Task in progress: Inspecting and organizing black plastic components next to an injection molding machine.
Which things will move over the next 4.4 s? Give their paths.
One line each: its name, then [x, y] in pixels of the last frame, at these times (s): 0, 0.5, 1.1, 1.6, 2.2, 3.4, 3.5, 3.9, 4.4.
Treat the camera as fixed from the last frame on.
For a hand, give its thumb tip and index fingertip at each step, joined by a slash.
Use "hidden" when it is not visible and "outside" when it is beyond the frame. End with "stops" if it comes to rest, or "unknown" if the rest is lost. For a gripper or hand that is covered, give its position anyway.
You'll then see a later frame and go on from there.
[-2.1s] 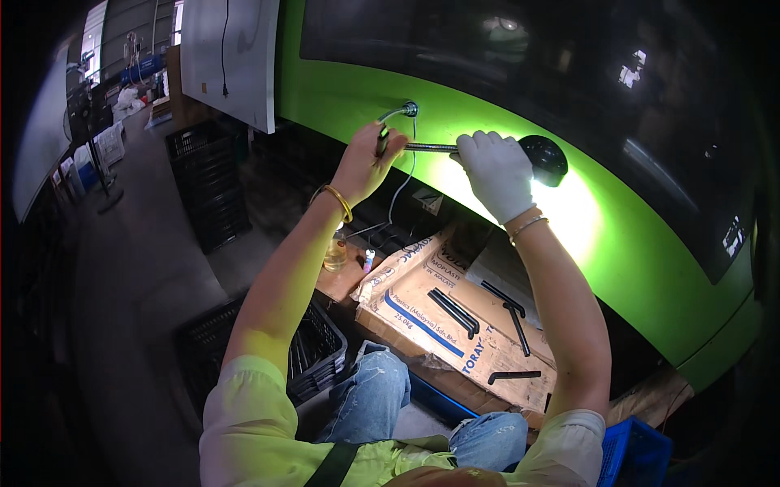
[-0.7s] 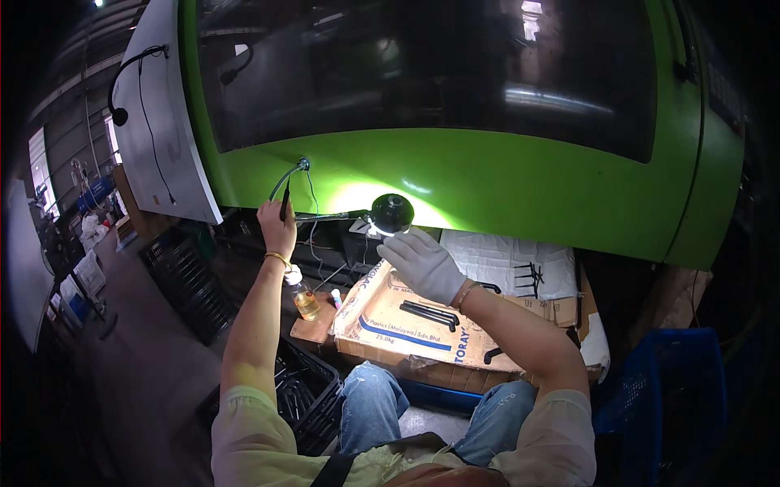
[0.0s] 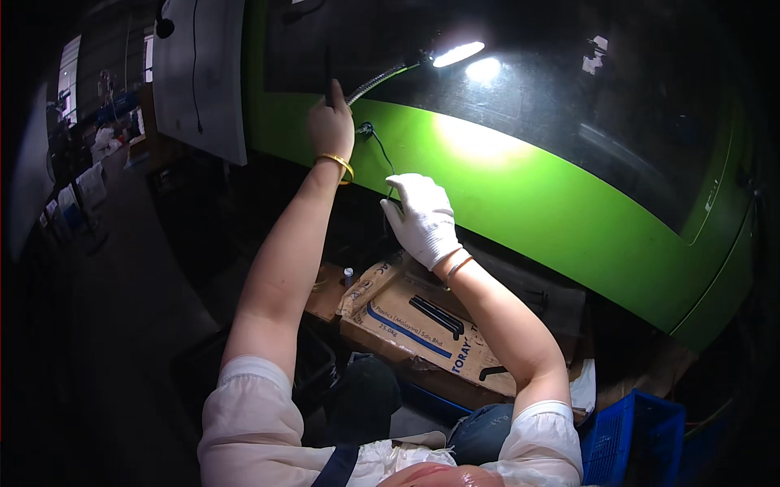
black gooseneck work lamp: [453, 51] [487, 130] [470, 64] [473, 147] [480, 156] [483, 142] [479, 115] [471, 105] [476, 153]
slim black trimming knife: [329, 75] [382, 132] [410, 90] [341, 138] [367, 167] [340, 150] [339, 142] [331, 132] [334, 151]
left hand: [337, 83]/[347, 115] [377, 144]/[366, 152] [405, 106]/[387, 121] [350, 142]/[344, 156] [365, 165]/[359, 165] [353, 152]/[354, 170] [352, 150]/[354, 169] [351, 138]/[346, 158] [349, 150]/[344, 164]
right hand: [389, 202]/[395, 182] [403, 160]/[407, 122] [408, 104]/[417, 90] [382, 158]/[401, 148] [404, 159]/[404, 151] [395, 165]/[412, 157] [393, 143]/[412, 135] [385, 124]/[407, 117] [389, 165]/[391, 140]

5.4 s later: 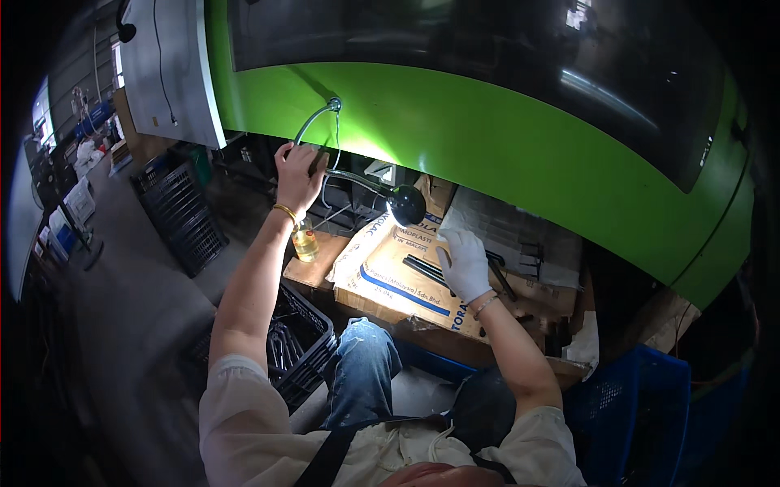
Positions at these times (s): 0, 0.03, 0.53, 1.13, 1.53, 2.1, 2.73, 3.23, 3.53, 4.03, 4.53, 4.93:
black gooseneck work lamp: [406, 205] [404, 205] [352, 205] [436, 181] [436, 144] [464, 89] [466, 87] [452, 135] [433, 148] [432, 122] [413, 74] [417, 71]
slim black trimming knife: [316, 162] [317, 161] [306, 174] [300, 106] [243, 104] [282, 88] [287, 87] [278, 92] [275, 96] [282, 81] [295, 99] [275, 81]
left hand: [324, 157]/[318, 161] [324, 158]/[318, 161] [312, 169]/[308, 162] [317, 115]/[324, 120] [268, 108]/[278, 114] [303, 96]/[299, 99] [309, 88]/[304, 91] [305, 96]/[307, 93] [300, 99]/[302, 97] [301, 95]/[303, 96] [312, 111]/[312, 122] [291, 90]/[298, 98]
right hand: [440, 249]/[445, 231] [435, 246]/[439, 227] [345, 208]/[353, 201] [365, 165]/[379, 167] [348, 156]/[364, 152] [358, 88]/[380, 84] [369, 82]/[387, 74] [432, 96]/[444, 73] [413, 161]/[422, 118] [421, 130]/[417, 105] [394, 69]/[391, 65] [399, 75]/[405, 70]

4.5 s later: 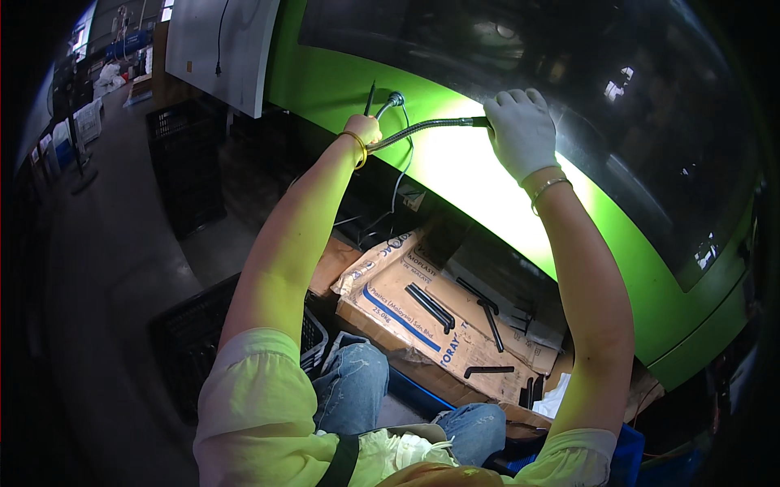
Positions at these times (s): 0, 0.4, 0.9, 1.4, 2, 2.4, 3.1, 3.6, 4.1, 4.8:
black gooseneck work lamp: [500, 124] [507, 125] [541, 155] [548, 139] [508, 104] [517, 155] stops
slim black trimming knife: [369, 100] [360, 75] [465, 95] [454, 74] [445, 68] [437, 88] [436, 280] [429, 368] [451, 375] [441, 368]
left hand: [381, 119]/[379, 130] [374, 91]/[378, 101] [456, 108]/[444, 108] [447, 90]/[430, 102] [437, 83]/[427, 90] [434, 102]/[424, 102] [415, 149]/[422, 126] [430, 363]/[433, 362] [445, 370]/[448, 367] [426, 374]/[442, 367]
right hand: [499, 120]/[497, 114] [498, 126]/[503, 122] [470, 128]/[484, 128] [475, 101]/[491, 105] [480, 98]/[496, 88] [561, 154]/[569, 146] [569, 253]/[572, 246] [490, 376]/[490, 380] [502, 349]/[504, 350] [520, 317]/[521, 322]

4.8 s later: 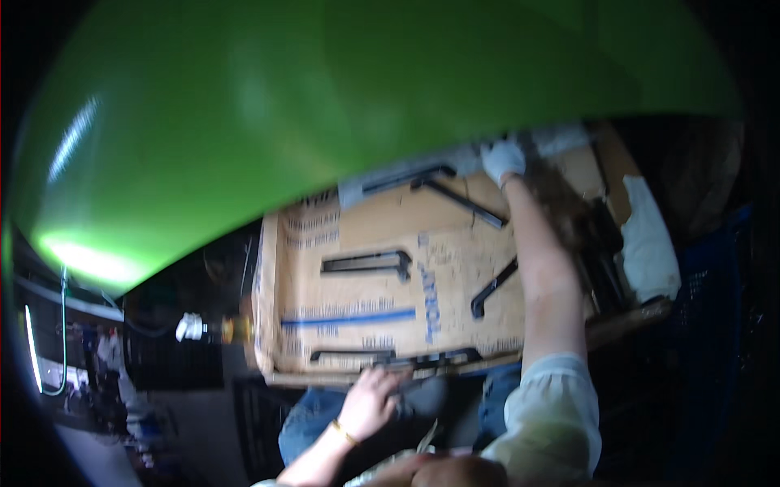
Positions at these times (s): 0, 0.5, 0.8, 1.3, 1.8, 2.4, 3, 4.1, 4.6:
slim black trimming knife: [412, 370] [413, 376] [420, 362] [452, 392] [444, 389] [445, 389] [445, 390] [470, 392] [459, 389]
branched black plastic sprue: [494, 145] [503, 161] hidden hidden hidden hidden hidden hidden hidden
branched black plastic sprue: hidden hidden hidden hidden hidden hidden hidden [389, 313] [420, 292]
left hand: [396, 400]/[408, 374] [405, 390]/[412, 369] [404, 378]/[407, 363] [456, 409]/[463, 408] [450, 402]/[451, 399] [476, 425]/[473, 415] [450, 406]/[451, 399] [470, 406]/[475, 397] [462, 400]/[472, 393]
right hand: [484, 141]/[494, 142] [518, 162]/[519, 157] [634, 232]/[633, 207] [612, 430]/[598, 408] [450, 420]/[458, 404] [468, 397]/[478, 404] [476, 405]/[504, 383] [506, 399]/[516, 383] [442, 313]/[465, 295]

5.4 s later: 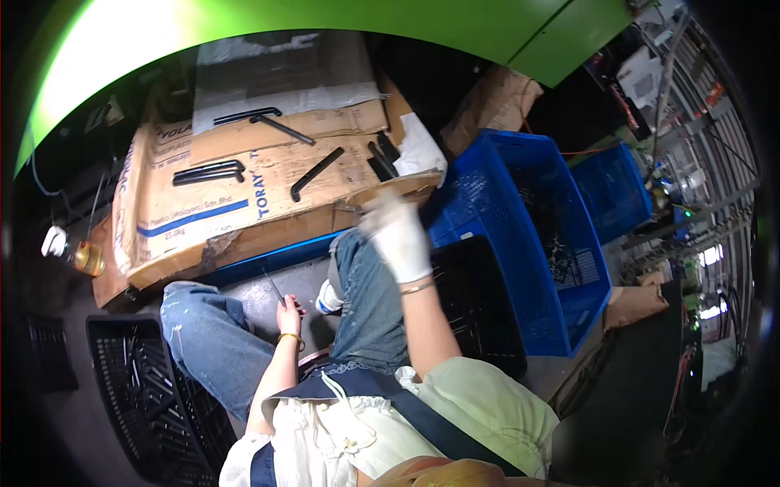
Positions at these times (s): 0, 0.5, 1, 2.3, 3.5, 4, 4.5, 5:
slim black trimming knife: [277, 291] [282, 246] [296, 175] [142, 257] [137, 268] [144, 260] [143, 263] [146, 256]
black L-shaped plastic handle: [283, 129] [283, 129] [283, 129] [238, 161] [142, 226] [142, 226] hidden hidden
black L-shaped plastic handle: [247, 116] [247, 116] [247, 116] [247, 116] [209, 162] [182, 173] [151, 228] [137, 236]
black L-shaped plastic handle: [208, 168] [208, 168] [208, 168] [208, 168] [208, 168] [188, 177] [158, 239] [137, 244]
black L-shaped plastic handle: [207, 178] [207, 178] [207, 178] [207, 178] [207, 178] [192, 190] [159, 248] [136, 255]
black L-shaped plastic handle: hidden hidden hidden hidden hidden [252, 150] [252, 150] [282, 157]
left hand: [285, 294]/[293, 297] [316, 296]/[312, 287] [305, 223]/[293, 198] [151, 266]/[152, 245] [148, 275]/[145, 256] [151, 268]/[153, 249] [152, 270]/[152, 252] [153, 260]/[155, 242]
right hand: [412, 204]/[386, 197] [292, 282]/[296, 278] [283, 183]/[275, 184] [291, 150]/[287, 143] [268, 158]/[262, 146] [227, 182]/[232, 149] [234, 221]/[234, 212] [290, 186]/[294, 174]

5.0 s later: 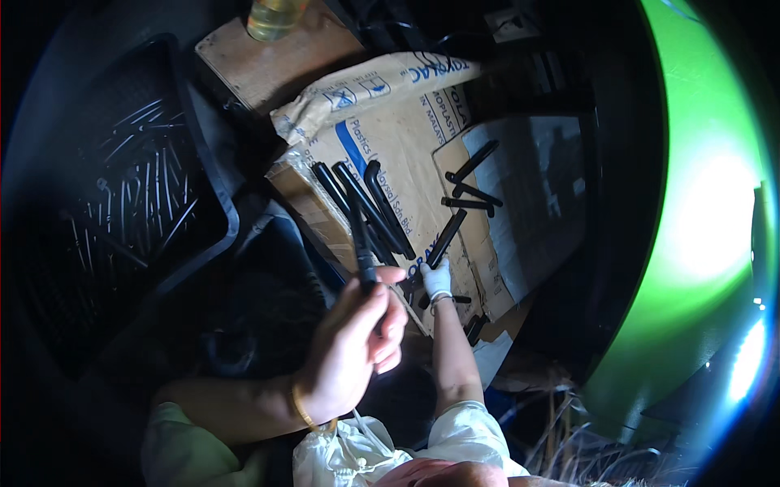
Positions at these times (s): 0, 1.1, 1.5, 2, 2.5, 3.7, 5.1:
slim black trimming knife: [362, 247] [436, 358] [509, 323] [475, 329] [505, 335] [438, 269] hidden
black L-shaped plastic handle: [456, 300] [456, 300] [456, 300] [456, 300] [456, 300] [433, 269] [403, 187]
black L-shaped plastic handle: hidden hidden hidden [319, 167] [320, 177] [372, 192] [350, 187]
black L-shaped plastic handle: [445, 240] [422, 251] stops
left hand: [375, 289]/[401, 275] [395, 377]/[390, 364] [378, 336]/[389, 317] [347, 206]/[360, 169] [338, 206]/[347, 192] [424, 152]/[424, 164] [400, 124]/[405, 137]
right hand: [419, 262]/[430, 258] [422, 366]/[410, 355] [491, 331]/[484, 330] [465, 346]/[455, 339] [493, 348]/[480, 344] [423, 273]/[431, 271] [332, 241]/[333, 233]

